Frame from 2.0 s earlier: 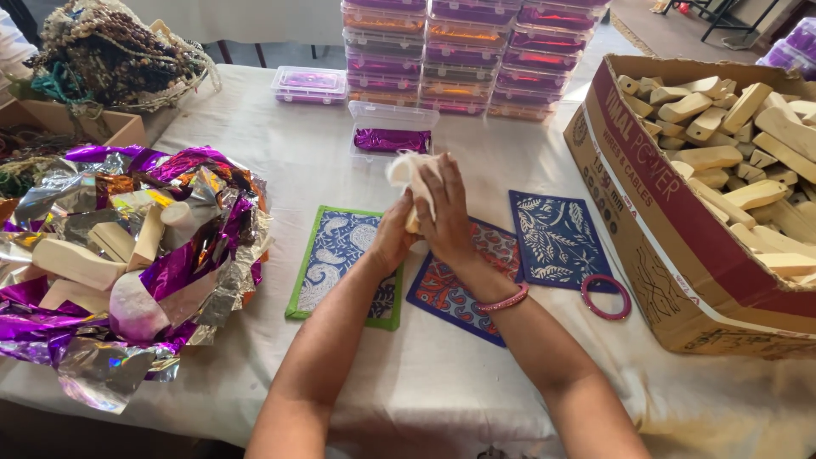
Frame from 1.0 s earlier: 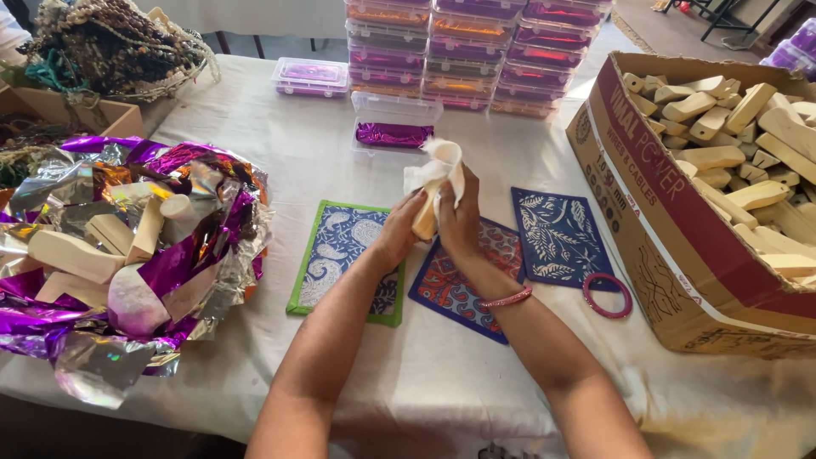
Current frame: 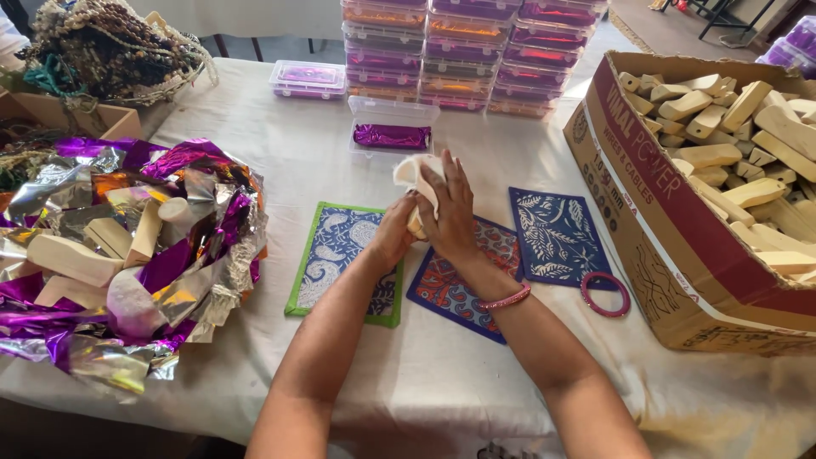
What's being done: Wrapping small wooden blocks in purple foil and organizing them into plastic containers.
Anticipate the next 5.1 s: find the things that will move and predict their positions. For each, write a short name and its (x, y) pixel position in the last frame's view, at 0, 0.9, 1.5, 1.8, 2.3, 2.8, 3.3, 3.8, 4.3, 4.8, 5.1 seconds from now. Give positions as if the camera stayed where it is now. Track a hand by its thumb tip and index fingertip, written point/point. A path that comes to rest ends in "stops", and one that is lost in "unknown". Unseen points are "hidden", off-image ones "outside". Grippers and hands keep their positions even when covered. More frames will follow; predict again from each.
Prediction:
pale wooden block: (417, 222) (433, 218) (435, 219) (433, 221) (436, 218) (434, 222) (436, 223) (429, 224) (433, 219) stops
white wiping cloth: (418, 175) (447, 174) (450, 180) (439, 175) (448, 175) (440, 175) (443, 177) (428, 181) (442, 171) (446, 173) (420, 181)
left hand: (412, 193)/(430, 191) (429, 200)/(441, 199) (433, 202)/(443, 199) (431, 201)/(443, 201) (436, 203)/(439, 200) (433, 200)/(441, 197) (436, 203)/(439, 197) (430, 202)/(440, 200) (432, 203)/(436, 194) (433, 201)/(442, 192) (430, 220)/(420, 193)
right hand: (421, 195)/(425, 166) (459, 170)/(450, 171) (456, 173)/(451, 176) (448, 176)/(453, 175) (457, 171)/(451, 174) (447, 176)/(450, 175) (452, 176)/(451, 176) (439, 189)/(444, 173) (451, 172)/(455, 165) (455, 175)/(460, 161) (436, 194)/(432, 178)

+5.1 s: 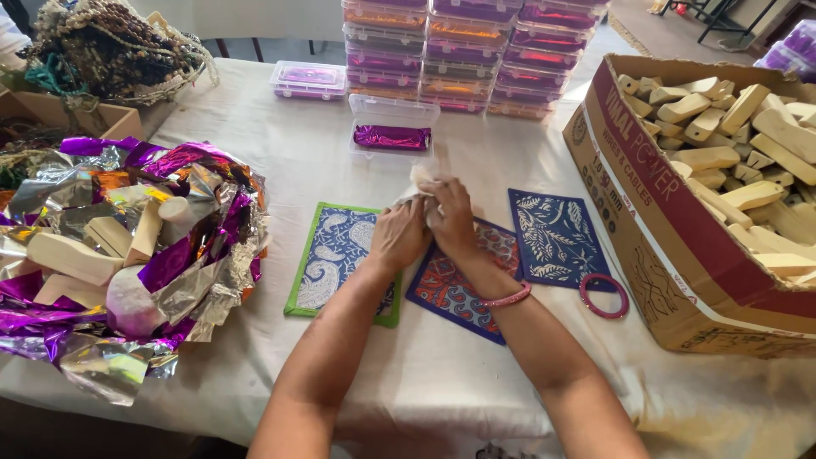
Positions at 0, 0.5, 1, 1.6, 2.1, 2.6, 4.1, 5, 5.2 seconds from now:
pale wooden block: (437, 221) (434, 221) (438, 219) (431, 223) (423, 224) (435, 204) hidden (429, 210) (429, 198)
white wiping cloth: (422, 182) (459, 159) (447, 188) (432, 192) (425, 197) (460, 168) (400, 181) (444, 168) (449, 167)
left hand: (431, 221)/(422, 195) (435, 243)/(418, 172) (434, 243)/(403, 165) (434, 243)/(406, 166) (433, 240)/(408, 167) (433, 220)/(422, 178) (410, 196)/(420, 183) (423, 200)/(435, 193) (434, 211)/(413, 172)
right hand: (438, 196)/(434, 180) (456, 178)/(462, 168) (455, 189)/(461, 181) (437, 197)/(447, 194) (421, 204)/(428, 194) (464, 175)/(469, 168) (395, 228)/(394, 190) (451, 179)/(452, 170) (461, 175)/(463, 171)

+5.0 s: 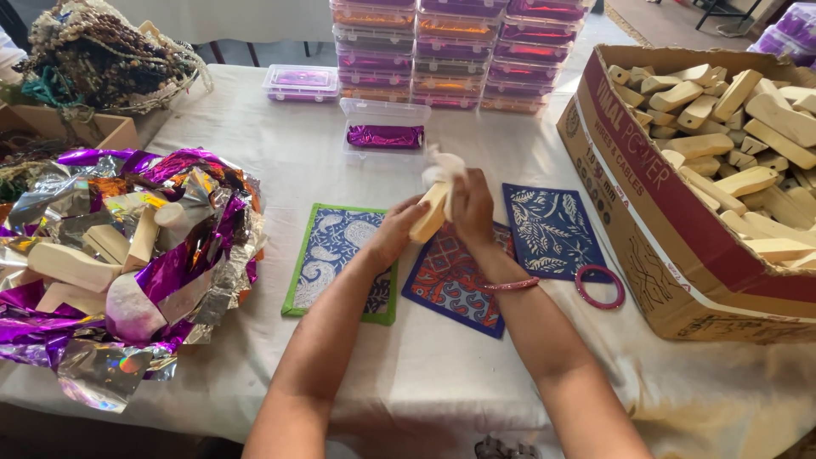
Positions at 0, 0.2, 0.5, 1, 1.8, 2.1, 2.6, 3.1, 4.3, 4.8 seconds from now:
pale wooden block: (431, 212) (431, 200) (422, 216) (420, 182) (413, 207) (380, 188) (420, 219) (407, 198) (427, 220) (420, 217)
white wiping cloth: (445, 170) (449, 168) (424, 193) (373, 219) (425, 190) (396, 194) (416, 163) (423, 178) (425, 194) (422, 188)
left hand: (425, 201)/(437, 195) (437, 213)/(414, 174) (427, 232)/(402, 168) (417, 200)/(416, 187) (417, 227)/(400, 188) (389, 180)/(387, 167) (416, 187)/(422, 170) (393, 182)/(380, 166) (437, 240)/(412, 179) (435, 232)/(399, 163)
right hand: (452, 179)/(453, 170) (462, 176)/(463, 171) (425, 201)/(427, 186) (388, 230)/(382, 200) (435, 192)/(442, 189) (399, 222)/(398, 206) (434, 183)/(442, 160) (430, 187)/(432, 177) (436, 192)/(438, 189) (417, 204)/(420, 199)

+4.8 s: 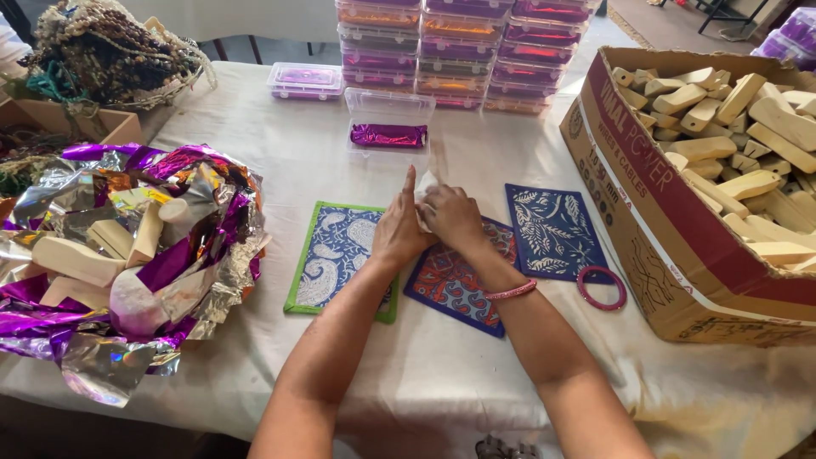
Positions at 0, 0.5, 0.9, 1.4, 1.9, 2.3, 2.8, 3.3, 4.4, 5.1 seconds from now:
pale wooden block: (423, 219) (418, 193) (438, 208) (425, 212) (442, 220) (417, 207) (433, 211) (415, 219) stops
white wiping cloth: (426, 190) (438, 162) (442, 176) (435, 172) (423, 197) (430, 182) (440, 174) (428, 197) (415, 205) (428, 200)
left hand: (439, 235)/(404, 164) (419, 196)/(418, 177) (427, 199)/(440, 192) (417, 198)/(433, 195) (426, 232)/(407, 167) (423, 203)/(399, 174) (433, 199)/(431, 183) (417, 243)/(409, 190) (414, 232)/(387, 161) (419, 237)/(385, 160)
right hand: (421, 206)/(424, 201) (447, 188)/(444, 167) (469, 177)/(463, 172) (434, 193)/(431, 171) (420, 204)/(422, 189) (432, 196)/(432, 184) (452, 181)/(449, 173) (432, 195)/(436, 187) (416, 213)/(409, 196) (434, 207)/(431, 193)

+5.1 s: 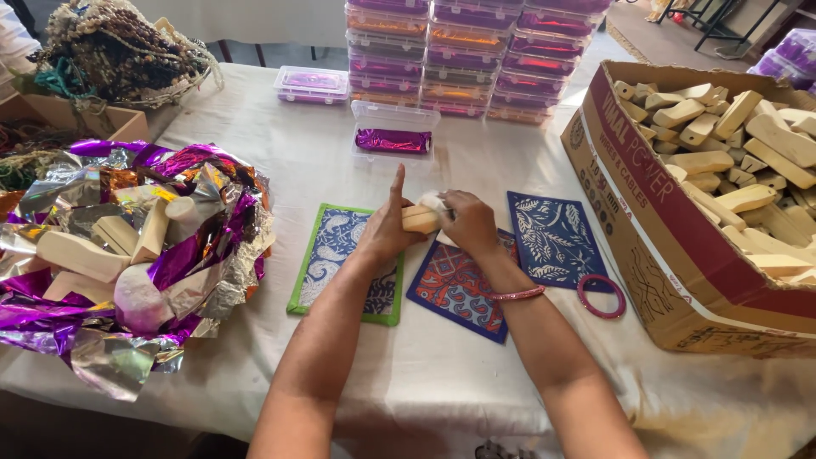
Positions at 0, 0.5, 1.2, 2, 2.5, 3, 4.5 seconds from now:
pale wooden block: (425, 219) (419, 220) (423, 220) (430, 219) (452, 220) (420, 205) (425, 205)
left hand: (425, 241)/(395, 164) (423, 238)/(395, 164) (422, 237)/(401, 165) (426, 238)/(395, 163) (414, 235)/(397, 165) (427, 219)/(410, 170) (431, 209)/(423, 187)
right hand: (441, 212)/(439, 197) (424, 210)/(427, 197) (427, 205)/(429, 191) (437, 202)/(438, 188) (413, 226)/(406, 210) (438, 197)/(437, 184) (455, 182)/(461, 172)

